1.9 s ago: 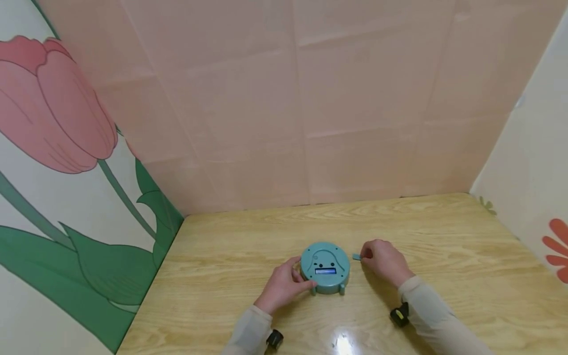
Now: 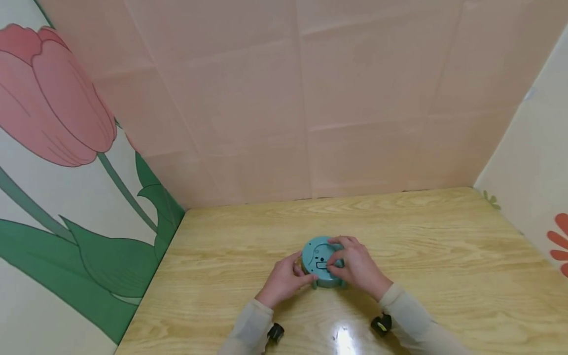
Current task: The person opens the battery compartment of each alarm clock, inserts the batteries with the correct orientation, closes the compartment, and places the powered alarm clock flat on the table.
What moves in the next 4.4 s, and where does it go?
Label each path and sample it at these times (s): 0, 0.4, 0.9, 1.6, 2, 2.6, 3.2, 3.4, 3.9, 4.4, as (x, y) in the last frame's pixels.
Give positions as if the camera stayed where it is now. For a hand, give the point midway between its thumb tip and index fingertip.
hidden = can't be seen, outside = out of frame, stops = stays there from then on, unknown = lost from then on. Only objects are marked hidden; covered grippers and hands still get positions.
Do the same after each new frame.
right hand: (338, 269) (337, 269) (337, 268) (337, 268) (337, 268) (338, 267) (340, 256) (342, 250) stops

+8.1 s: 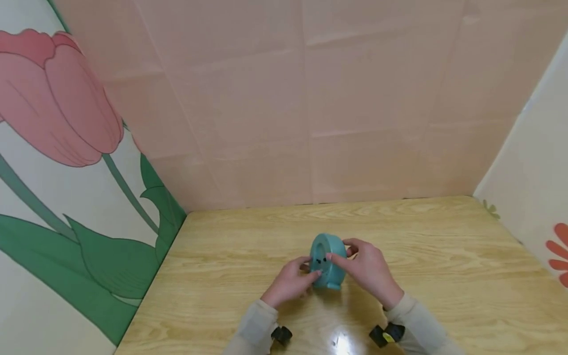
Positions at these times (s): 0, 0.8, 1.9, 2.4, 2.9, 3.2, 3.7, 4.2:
teal round alarm clock: (328, 260) (324, 258) (317, 257) (317, 258) (318, 259) (319, 255) stops
left hand: (327, 265) (335, 262) (326, 264) (325, 263) (324, 261) (320, 256) (317, 255) (316, 256)
right hand: (346, 249) (336, 252) (345, 249) (340, 264) (343, 263) (346, 255) (350, 249) (351, 251)

